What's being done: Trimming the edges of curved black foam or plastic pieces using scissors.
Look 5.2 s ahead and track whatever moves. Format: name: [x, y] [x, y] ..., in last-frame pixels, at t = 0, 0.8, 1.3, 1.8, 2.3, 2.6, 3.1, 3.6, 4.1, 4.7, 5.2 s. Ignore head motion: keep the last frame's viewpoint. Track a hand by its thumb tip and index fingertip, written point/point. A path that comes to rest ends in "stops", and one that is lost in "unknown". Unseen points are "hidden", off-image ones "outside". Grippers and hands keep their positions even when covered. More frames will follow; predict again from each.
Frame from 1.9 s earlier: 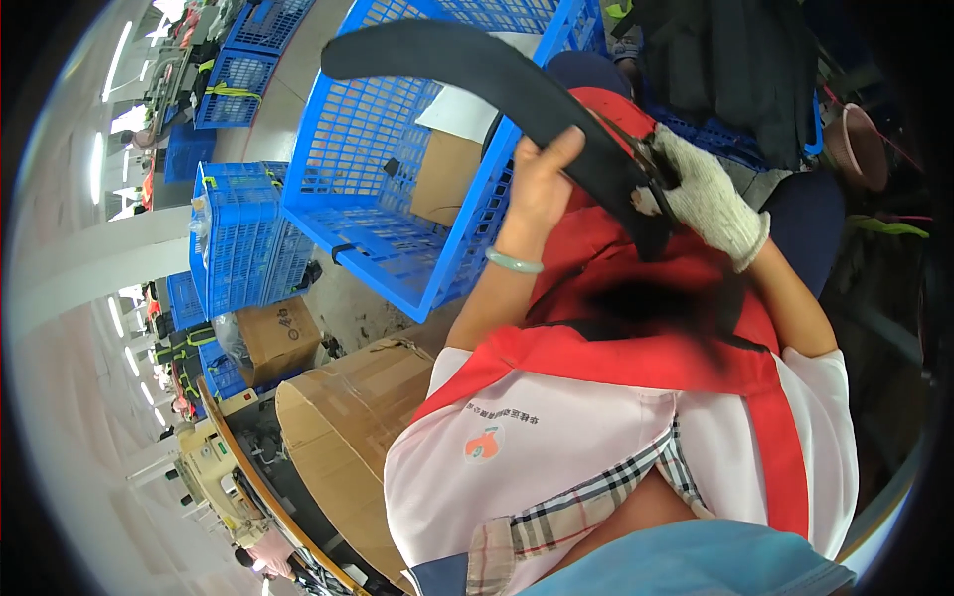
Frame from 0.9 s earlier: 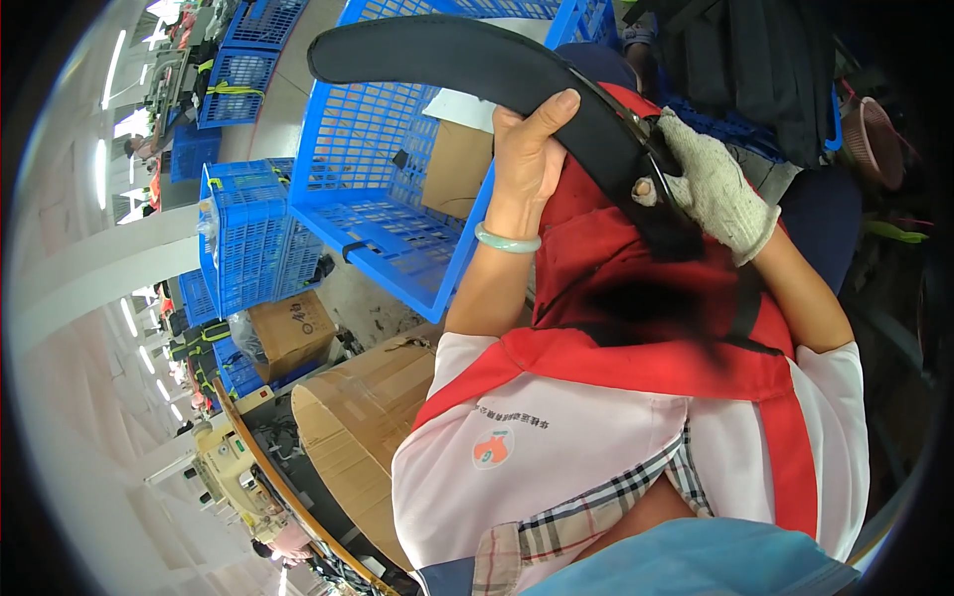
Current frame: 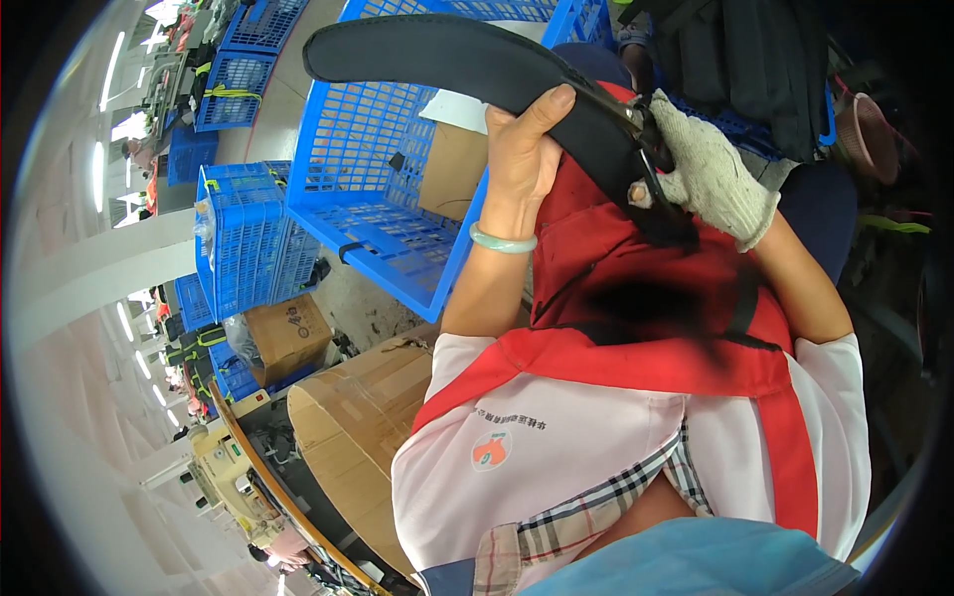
curved black padded strap: [531, 79] [530, 80] [534, 64] [532, 66] [546, 53] [547, 54] [560, 49] [577, 24] [543, 16] [610, 201] [613, 215]
black-handled metal scissors: [635, 122] [645, 125] [650, 109] [651, 100] [655, 80] [656, 67] [649, 47] [657, 21] outside [733, 48] [736, 110]
left hand: [568, 94]/[554, 72] [579, 103]/[564, 79] [570, 83]/[550, 57] [536, 64]/[511, 36] [569, 67]/[544, 33] [556, 50]/[529, 17] [578, 46]/[552, 5] outside outside [617, 133]/[615, 107] [696, 136]/[699, 117]
right hand: [629, 189]/[648, 111] [640, 176]/[650, 114] [643, 171]/[661, 99] [648, 162]/[667, 94] [650, 147]/[666, 75] [652, 137]/[669, 60] [648, 127]/[670, 43] [637, 82]/[652, 49] outside/[654, 8] [694, 72]/[698, 62] [712, 155]/[702, 119]

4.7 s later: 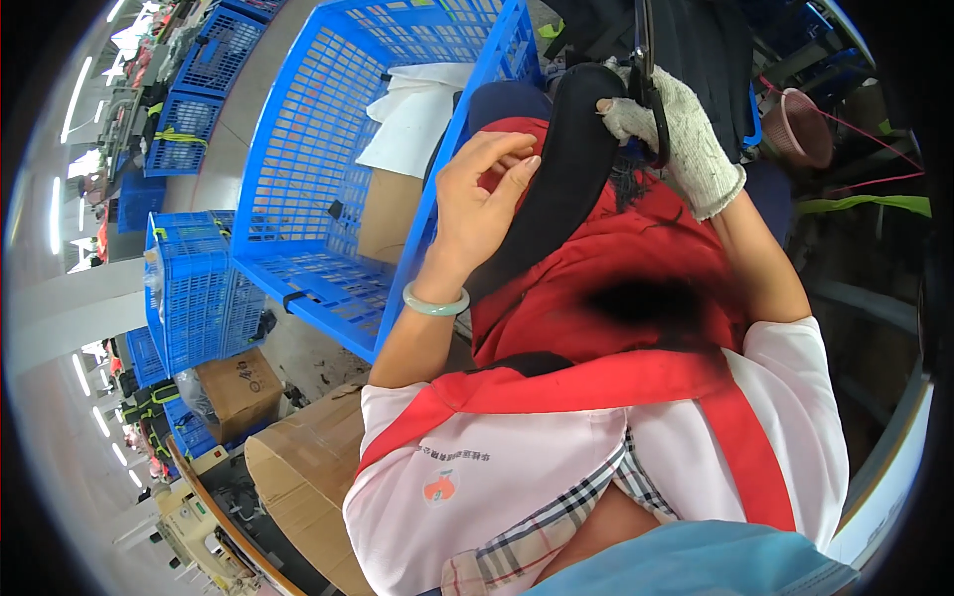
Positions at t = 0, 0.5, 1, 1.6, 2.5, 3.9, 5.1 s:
curved black padded strap: [534, 231] [537, 244] [525, 250] [524, 252] [524, 259] [541, 277] [523, 281]
black-handled metal scissors: [644, 67] [649, 126] [668, 186] [639, 194] [660, 196] [715, 205] [703, 164]
left hand: [534, 165]/[532, 141] [610, 157]/[613, 138] [601, 181]/[606, 160] [584, 173]/[584, 146] [595, 180]/[597, 159] [647, 231]/[651, 207] [647, 226]/[646, 181]
right hand: [605, 97]/[611, 87] [627, 173]/[617, 141] [669, 251]/[680, 176] [638, 256]/[649, 201] [666, 260]/[678, 208] [723, 273]/[733, 209] [734, 200]/[740, 111]

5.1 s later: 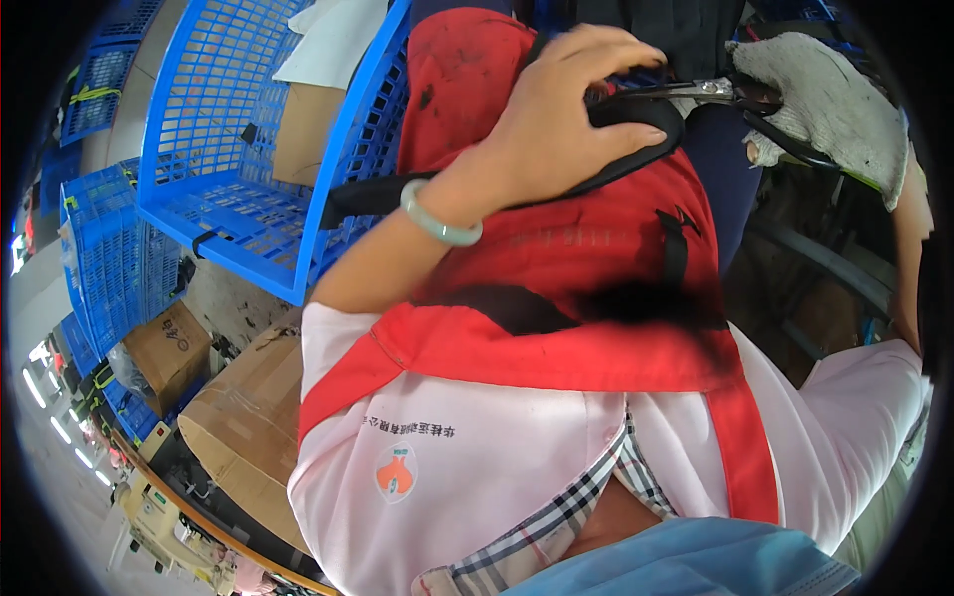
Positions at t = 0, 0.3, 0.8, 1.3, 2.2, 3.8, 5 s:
curved black padded strap: [484, 191] [577, 93] [478, 13] outside outside [425, 7] [437, 4]
black-handled metal scissors: [718, 91] [831, 56] [639, 107] [610, 107] [608, 119] [594, 115] [595, 114]
left hand: [652, 141]/[657, 90] [654, 234]/[689, 185] [584, 57]/[563, 26] [558, 69]/[540, 25] [548, 65]/[533, 21] [537, 69]/[522, 32] [521, 72]/[509, 36]
right hand: [751, 139]/[770, 54] [844, 101]/[834, 40] [619, 161]/[652, 110] [601, 186]/[619, 112] [595, 175]/[619, 142] [601, 154]/[612, 137] [599, 145]/[608, 144]

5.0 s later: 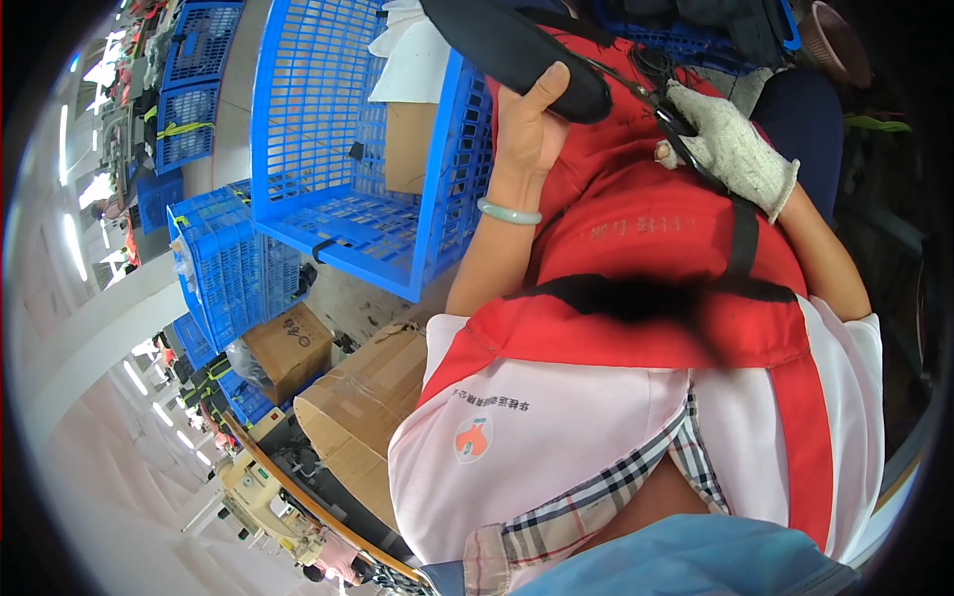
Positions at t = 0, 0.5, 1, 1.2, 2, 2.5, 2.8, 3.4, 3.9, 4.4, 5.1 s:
curved black padded strap: [477, 30] [470, 28] [491, 28] [487, 32] [495, 28] [493, 32] [496, 36] [515, 25] [478, 64] [512, 54] [542, 45]
black-handled metal scissors: [653, 103] [641, 100] [639, 97] [638, 96] [639, 93] [635, 90] [635, 91] [665, 75] [618, 106] [623, 69] [649, 66]
left hand: [571, 76]/[551, 44] [587, 87]/[568, 58] [574, 76]/[560, 51] [569, 76]/[553, 50] [569, 69]/[555, 45] [574, 75]/[557, 48] [574, 80]/[559, 53] [597, 81]/[584, 52] [479, 59]/[478, 41] [539, 63]/[520, 39] [508, 37]/[500, 19]
right hand: [662, 133]/[673, 130] [644, 155]/[662, 128] [643, 143]/[661, 113] [640, 141]/[654, 118] [646, 125]/[653, 96] [656, 125]/[656, 83] [668, 135]/[660, 86] [663, 96]/[657, 93] [643, 127]/[640, 107] [653, 102]/[639, 53] [644, 92]/[631, 90]

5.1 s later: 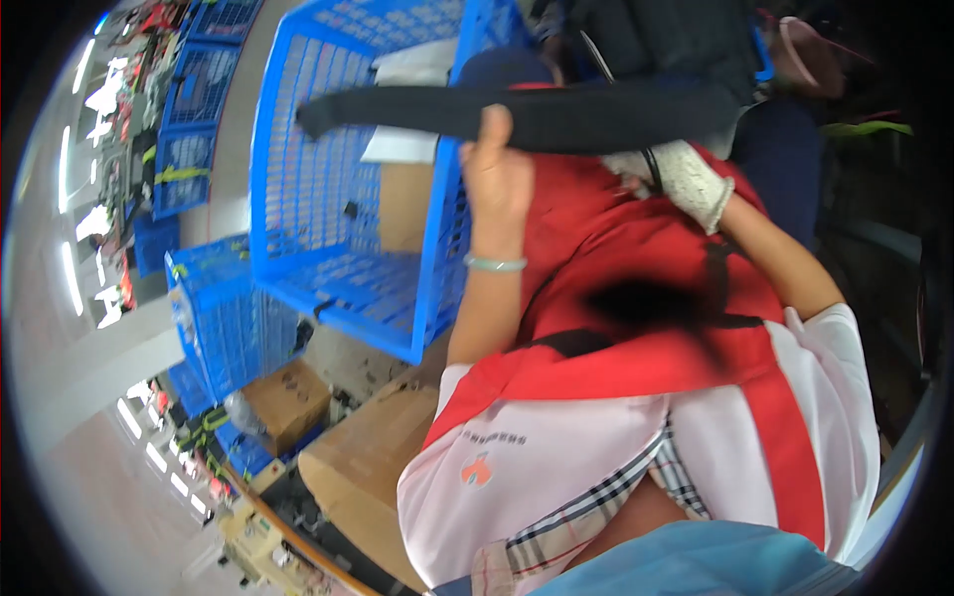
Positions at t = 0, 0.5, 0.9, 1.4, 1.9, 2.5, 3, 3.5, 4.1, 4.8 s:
curved black padded strap: [529, 118] [656, 47] [686, 12] hidden hidden hidden hidden hidden hidden hidden
curved black padded strap: hidden hidden hidden [440, 149] [441, 168] [421, 89] [530, 119] [476, 110] [471, 106] [463, 69]
black-handled metal scissors: [629, 127] outside outside [568, 19] [560, 48] [570, 4] [617, 102] [603, 97] [585, 115] [573, 80]
left hand: [498, 111]/[490, 92] [644, 178]/[650, 158] [634, 169]/[641, 146] [458, 178]/[458, 180] [480, 192]/[465, 185] [335, 166]/[326, 155] [520, 181]/[525, 184] [498, 118]/[483, 100] [496, 114]/[477, 90] [493, 79]/[475, 55]
right hand: [625, 154]/[612, 151] outside outside [564, 49]/[565, 53] [559, 75]/[560, 69] [555, 37]/outside [606, 133]/[609, 113] [607, 135]/[609, 114] [588, 163]/[595, 116] [572, 76]/[579, 97]

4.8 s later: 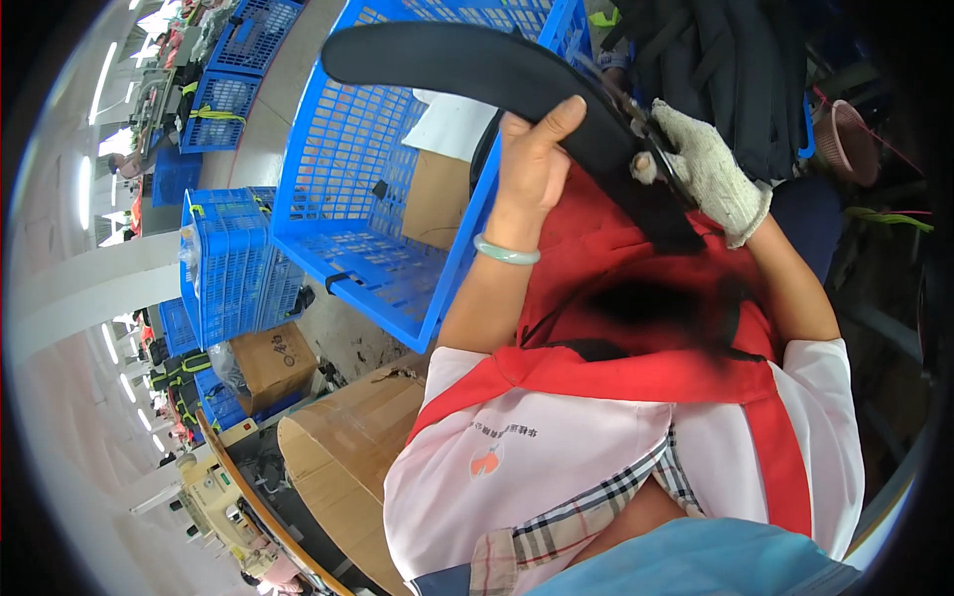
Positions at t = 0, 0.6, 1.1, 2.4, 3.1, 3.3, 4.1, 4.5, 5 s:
curved black padded strap: [546, 86] [597, 220] [562, 126] [486, 122] [495, 122] [492, 125] [507, 125] stops
black-handled metal scissors: [642, 125] [712, 97] [754, 99] [656, 201] [652, 202] [653, 203] [639, 199] [638, 202] [652, 206]
left hand: [576, 107]/[565, 79] [588, 253]/[587, 228] [621, 270]/[630, 248] [593, 183]/[577, 144] [592, 179]/[581, 147] [587, 180]/[575, 150] stops
right hand: [644, 122]/[644, 141] [676, 138]/[684, 135] [701, 131]/[691, 115] [655, 263]/[666, 199] [650, 252]/[668, 227] [660, 228]/[670, 226] [639, 240]/[657, 219] [638, 272]/[652, 194] [658, 253]/[666, 205]

